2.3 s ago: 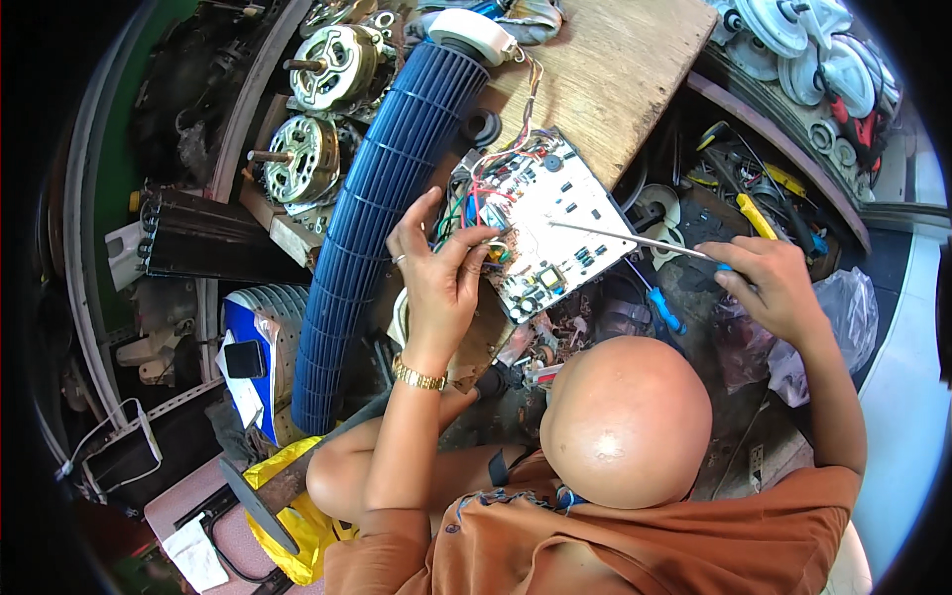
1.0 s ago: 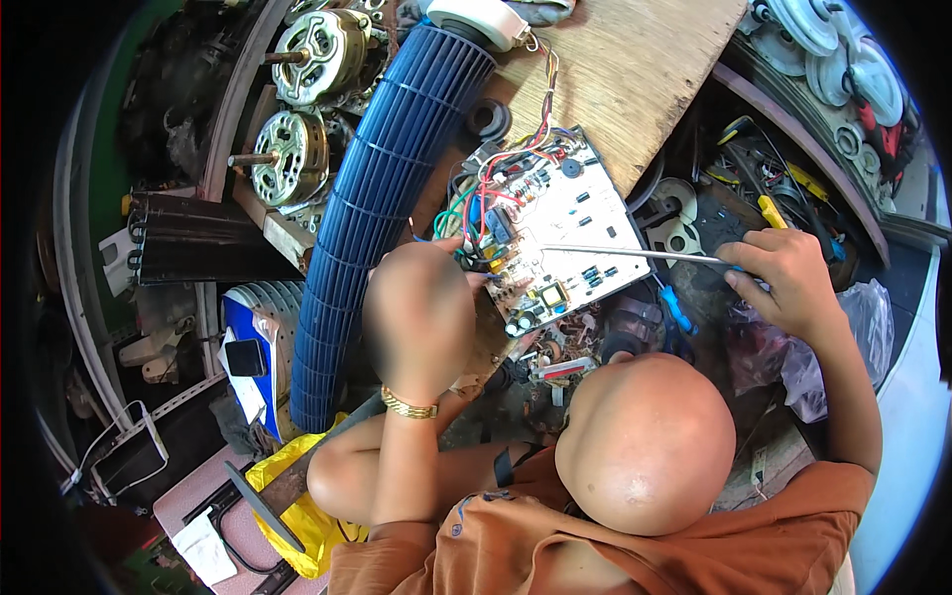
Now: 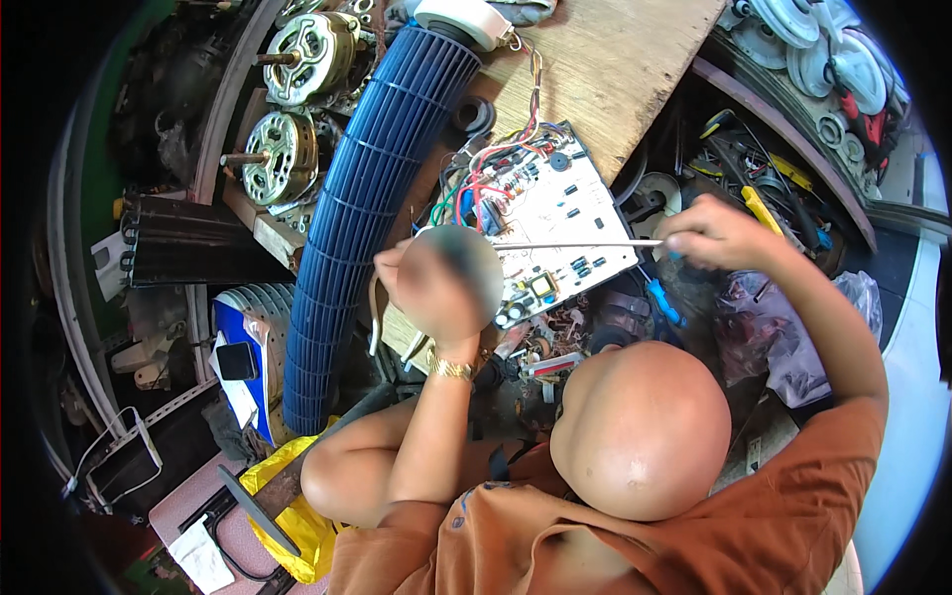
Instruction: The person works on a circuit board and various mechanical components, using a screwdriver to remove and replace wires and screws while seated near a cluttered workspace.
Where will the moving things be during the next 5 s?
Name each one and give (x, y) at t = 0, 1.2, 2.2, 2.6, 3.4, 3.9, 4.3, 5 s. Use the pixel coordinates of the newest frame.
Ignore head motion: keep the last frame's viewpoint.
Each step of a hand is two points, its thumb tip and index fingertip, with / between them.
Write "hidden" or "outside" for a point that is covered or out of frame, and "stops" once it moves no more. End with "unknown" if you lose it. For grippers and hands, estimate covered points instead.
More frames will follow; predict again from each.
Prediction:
white circuit board with attached wires: (550, 223) (621, 197) (627, 186) (620, 180) (569, 173) (579, 176) (579, 178) (605, 163)
long screwdriver with blue and black handle: (622, 242) (725, 119) (726, 83) (705, 69) (678, 64) (730, 162) (671, 152) (694, 115)
bundle of green, yellow and white wires: (443, 211) (363, 326) (351, 273) (444, 247) (398, 310) (398, 310) (398, 310) (477, 261)
left hand: (443, 239)/(434, 244) (331, 297)/(323, 290) (334, 285)/(339, 278) (426, 276)/(428, 234) (528, 295)/(530, 253) (556, 233)/(549, 226) (480, 304)/(441, 246) (467, 295)/(468, 265)
right hand: (664, 258)/(657, 254) (697, 159)/(705, 140) (694, 122)/(705, 108) (677, 107)/(685, 91) (661, 93)/(657, 86) (731, 212)/(723, 192) (640, 219)/(655, 191) (670, 173)/(687, 153)

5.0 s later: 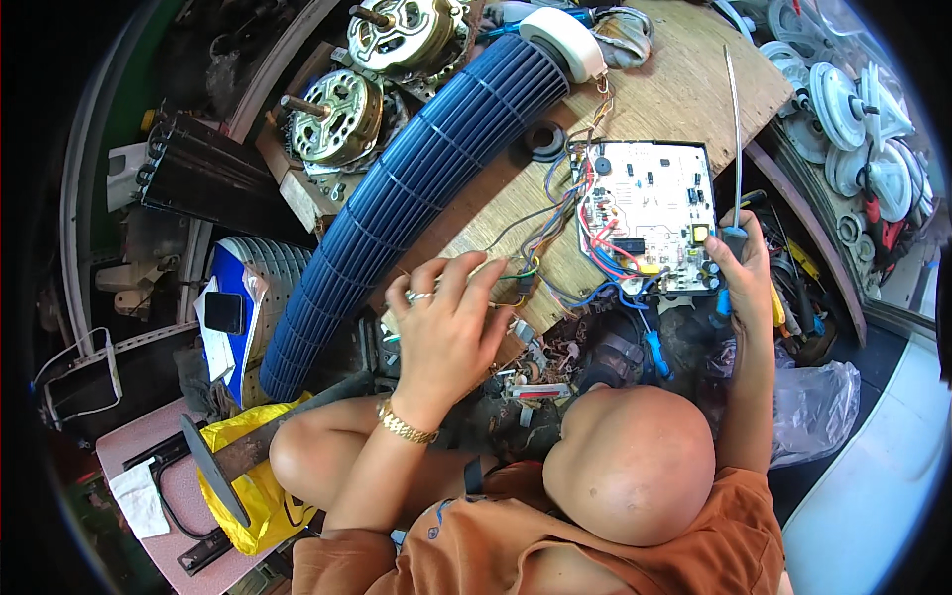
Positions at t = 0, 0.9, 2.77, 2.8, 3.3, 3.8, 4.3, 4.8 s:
white circuit board with attached wires: (646, 216) (646, 213) (607, 187) (609, 203) (636, 187) stops
long screwdriver with blue and black handle: (738, 193) (755, 183) (783, 172) stops
bundle of green, yellow and white wires: (509, 278) (405, 317) (384, 401) (390, 394) (387, 359) (367, 361) (376, 371) (395, 370)
left hand: (492, 309)/(501, 281) (390, 308)/(386, 312) (377, 409)/(370, 359) (376, 402)/(369, 357) (343, 340)/(301, 301) (484, 293)/(476, 267) (495, 304)/(476, 288) (421, 303)/(432, 281)
right hand: (702, 239)/(720, 224) (705, 222)/(730, 207) (589, 135)/(590, 117) (554, 175)/(556, 160) (505, 299)/(494, 264) (502, 298)/(499, 269) (504, 288)/(505, 268) (549, 294)/(546, 284)

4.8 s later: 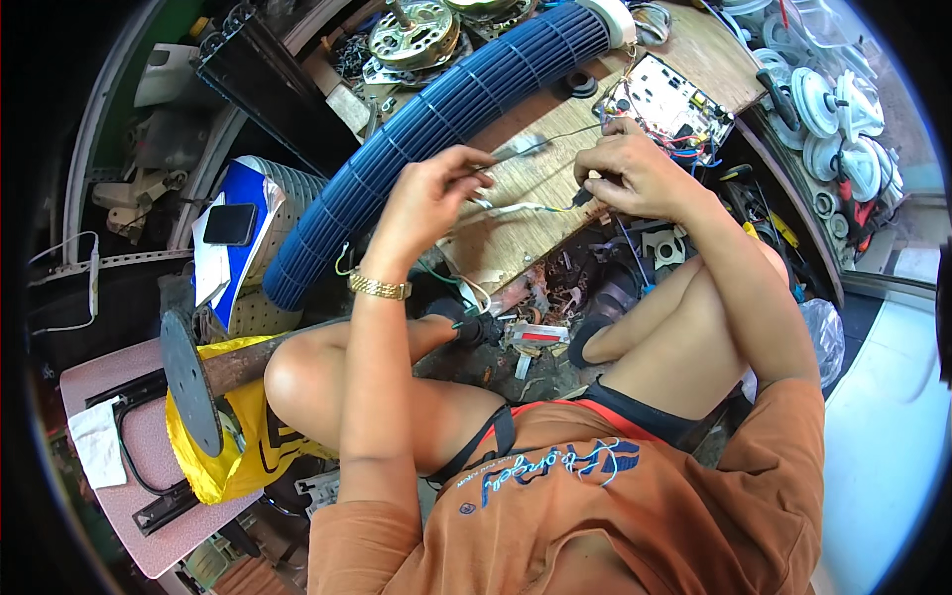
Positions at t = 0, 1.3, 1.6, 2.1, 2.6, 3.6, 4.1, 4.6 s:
bundle of green, yellow and white wires: (439, 245) (447, 243) (446, 214) (438, 227) (308, 276) (322, 302) (288, 327) (251, 379)
left hand: (481, 179)/(494, 161) (462, 205)/(478, 138) (457, 177)/(466, 123) (432, 192)/(462, 153) (280, 186)/(280, 149) (459, 287)/(386, 204) (345, 314)/(376, 281) (248, 389)/(255, 372)
right hand: (594, 186)/(591, 178) (566, 167)/(561, 138) (510, 197)/(516, 145) (584, 101)/(575, 131) (785, 59)/(762, 50) (448, 212)/(429, 241) (474, 227)/(457, 228) (454, 500)/(433, 478)

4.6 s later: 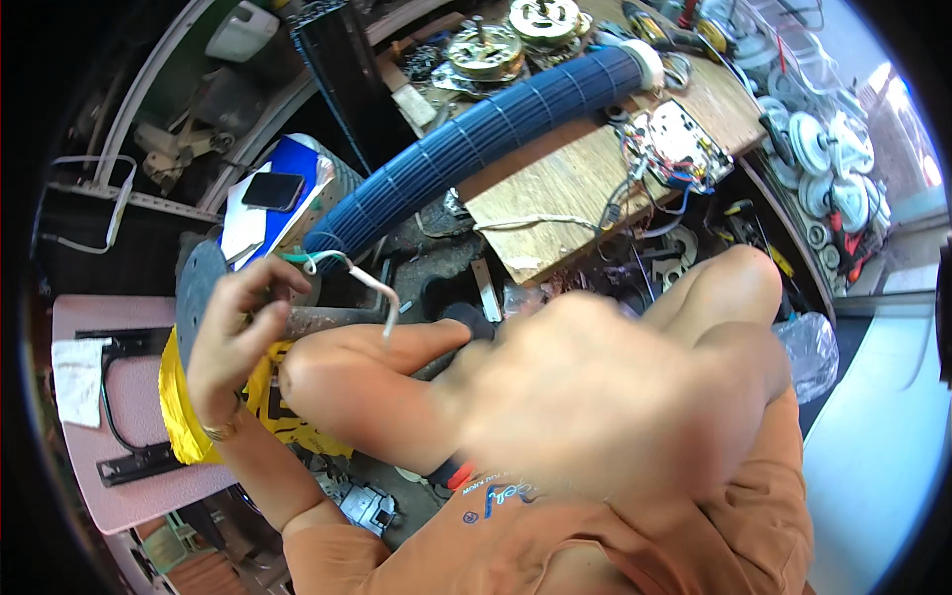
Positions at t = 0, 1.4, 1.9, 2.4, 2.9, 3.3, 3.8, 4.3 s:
white circuit board with attached wires: (677, 146) (677, 146) (671, 145) (717, 184) (718, 188) (727, 164) (699, 151) (659, 158)
bundle of green, yellow and white wires: (320, 265) hidden hidden hidden hidden hidden (474, 270) (474, 270)
long white display module with cable: (485, 290) (468, 364) (413, 267) (432, 283) (540, 248) (555, 194) (513, 107) (451, 152)
left hand: (286, 309)/(297, 295) (475, 276)/(476, 291) (288, 229)/(315, 210) (332, 211)/(362, 181) (576, 165)/(570, 138) (644, 187)/(633, 178) (535, 121)/(531, 108) (471, 163)/(466, 154)
right hand: (513, 413)/(494, 387) (554, 241)/(555, 231) (703, 151)/(733, 151) (740, 219)/(750, 208) (749, 224)/(756, 211) (774, 187)/(774, 169) (753, 163)/(746, 153) (708, 193)/(710, 175)

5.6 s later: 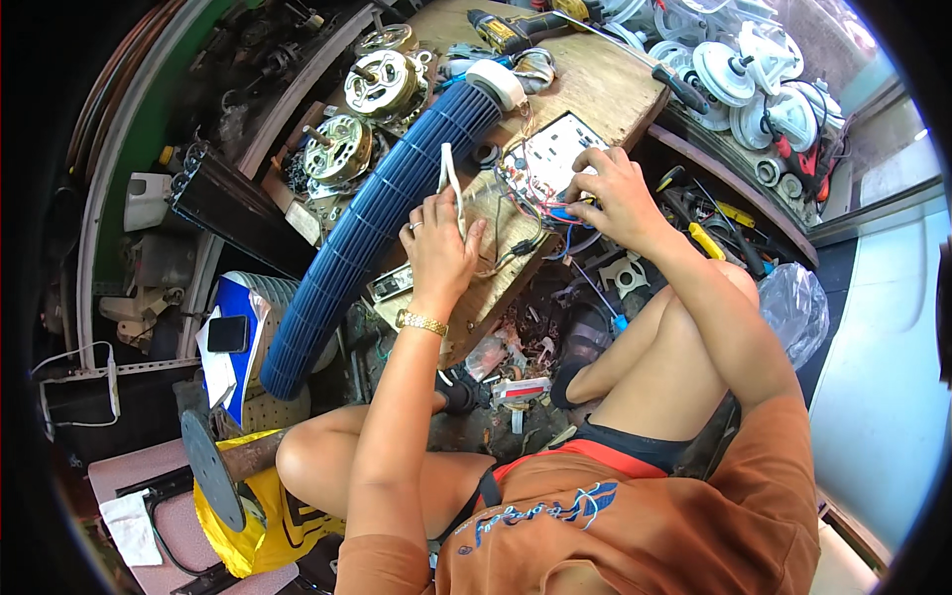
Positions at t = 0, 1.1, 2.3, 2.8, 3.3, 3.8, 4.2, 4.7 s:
white circuit board with attached wires: (562, 164) (564, 158) (568, 153) (563, 151) (568, 136) stops
long white display module with cable: (393, 283) (459, 258) stops
left hand: (478, 224)/(452, 192) (546, 217)/(536, 201) (547, 205)/(551, 187) (553, 206)/(552, 189) (571, 188)/(565, 170) (577, 190)/(565, 178) (579, 185)/(573, 171) (573, 192)/(566, 179)
right hand: (570, 212)/(575, 195) (561, 213)/(559, 189) (571, 195)/(567, 186) (572, 199)/(566, 192) (595, 186)/(592, 162) (589, 184)/(589, 164) stops

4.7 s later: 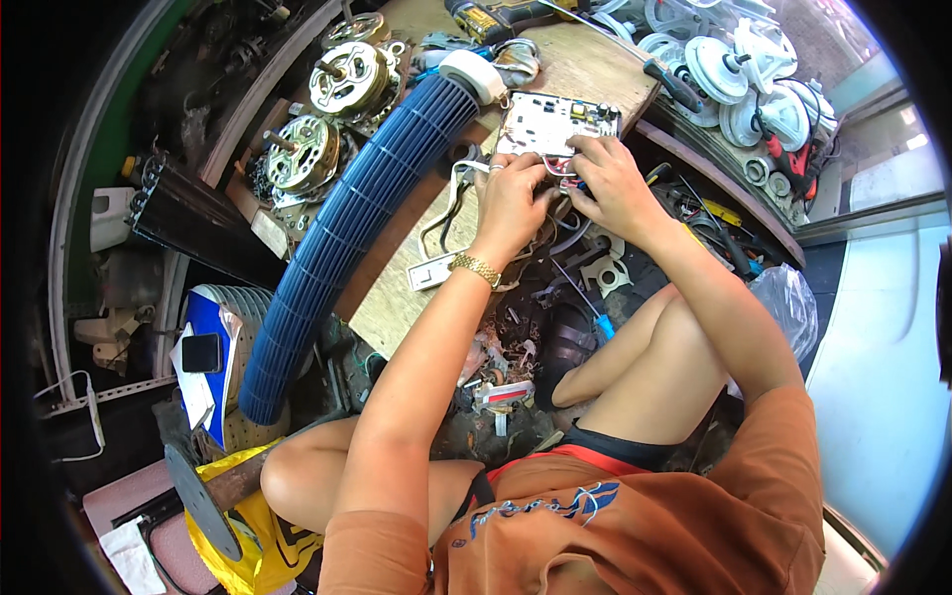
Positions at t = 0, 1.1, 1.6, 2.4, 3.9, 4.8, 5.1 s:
white circuit board with attached wires: (558, 134) (578, 126) (575, 123) (587, 118) stops
long screwdriver with blue and black handle: (637, 55) (637, 55) (649, 69) (702, 266) (693, 268) (663, 283) (668, 284)
left hand: (559, 194)/(552, 180) (555, 173)/(569, 171) (578, 186)/(574, 165) (593, 180)/(589, 167) (594, 181)/(588, 170) (587, 177)/(585, 166) (586, 180)/(584, 168)
right hand: (576, 191)/(576, 170) (678, 126)/(689, 100) (674, 114)/(679, 96) (725, 349)/(734, 309) (721, 345)/(724, 307) (677, 345)/(685, 313) (681, 351)/(691, 317)

